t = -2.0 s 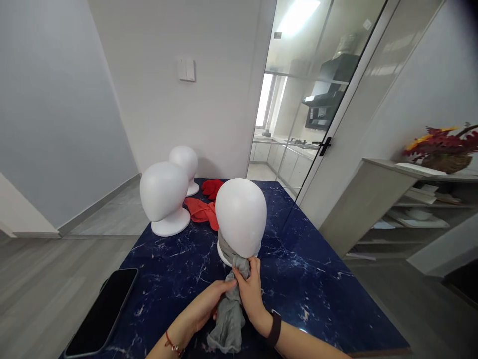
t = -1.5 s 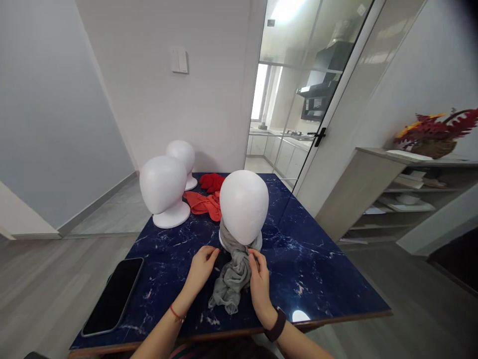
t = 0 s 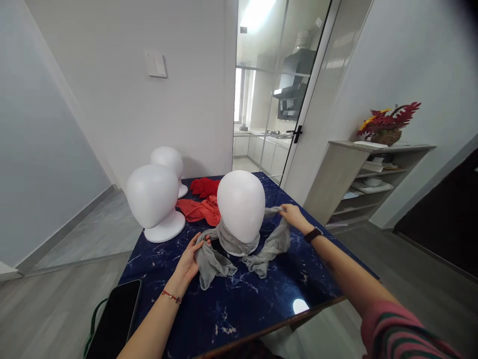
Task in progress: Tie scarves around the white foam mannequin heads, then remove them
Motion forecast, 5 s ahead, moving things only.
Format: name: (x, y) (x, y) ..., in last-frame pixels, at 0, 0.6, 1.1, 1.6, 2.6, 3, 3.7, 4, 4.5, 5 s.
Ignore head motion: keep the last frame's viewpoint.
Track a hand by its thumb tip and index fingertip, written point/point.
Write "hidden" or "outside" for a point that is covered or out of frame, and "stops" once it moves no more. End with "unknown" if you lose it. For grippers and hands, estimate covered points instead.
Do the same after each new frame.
gray scarf: (238, 249) (221, 233) (262, 266) (246, 247) (245, 236) (269, 261) (279, 247) (211, 256) (210, 178) (198, 297)
left hand: (204, 242)/(201, 232) (207, 244)/(208, 235) (209, 247)/(209, 237) (211, 248)/(208, 237) (211, 251)/(211, 241) (212, 253)/(211, 239) (209, 251)/(203, 238) (209, 254)/(204, 235) (192, 237)/(192, 233) (205, 282)/(202, 270)
right hand: (279, 213)/(277, 212) (220, 143)/(216, 141) (302, 205)/(297, 201) (284, 259)/(282, 246) (258, 197)/(250, 184) unknown

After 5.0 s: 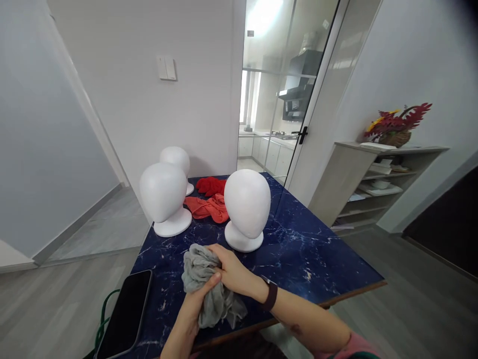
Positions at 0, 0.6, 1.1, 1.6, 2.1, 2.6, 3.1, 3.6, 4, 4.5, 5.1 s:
gray scarf: (208, 284) (209, 251) (226, 243) (229, 255) (230, 256) (229, 266) stops
white foam mannequin head: (246, 208) (247, 209) (260, 204) (284, 199) (293, 196) (194, 235) (183, 241) (171, 248) (164, 247) stops
left hand: (212, 273)/(209, 263) (218, 261)/(216, 248) (224, 248)/(230, 233) (219, 275)/(214, 240) (231, 283)/(231, 249) (152, 311)/(133, 295) (180, 298)/(153, 280) (188, 295)/(167, 275) (187, 294)/(170, 275) (187, 295)/(168, 276) (190, 325)/(199, 325)
right hand: (213, 269)/(203, 256) (248, 239)/(258, 216) (248, 232)/(254, 221) (262, 224)/(272, 217) (257, 229)/(262, 217) (182, 270)/(184, 252) (178, 279)/(191, 251) (175, 284)/(190, 254) (172, 288)/(187, 251) (234, 282)/(236, 259) (262, 265)/(266, 272)

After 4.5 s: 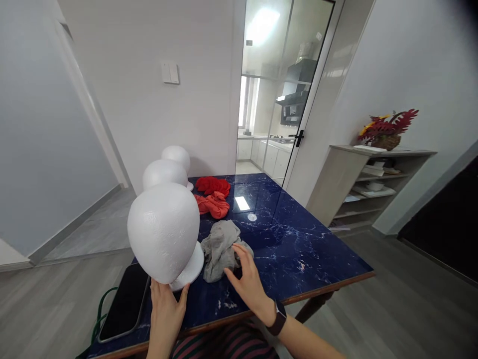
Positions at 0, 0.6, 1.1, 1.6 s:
left hand: (186, 282)/(168, 265) (189, 306)/(197, 305) (208, 280)/(213, 292) (211, 282)/(215, 295)
right hand: (231, 269)/(233, 248) (257, 255)/(261, 262) (258, 256)/(262, 268) (259, 256)/(264, 269)

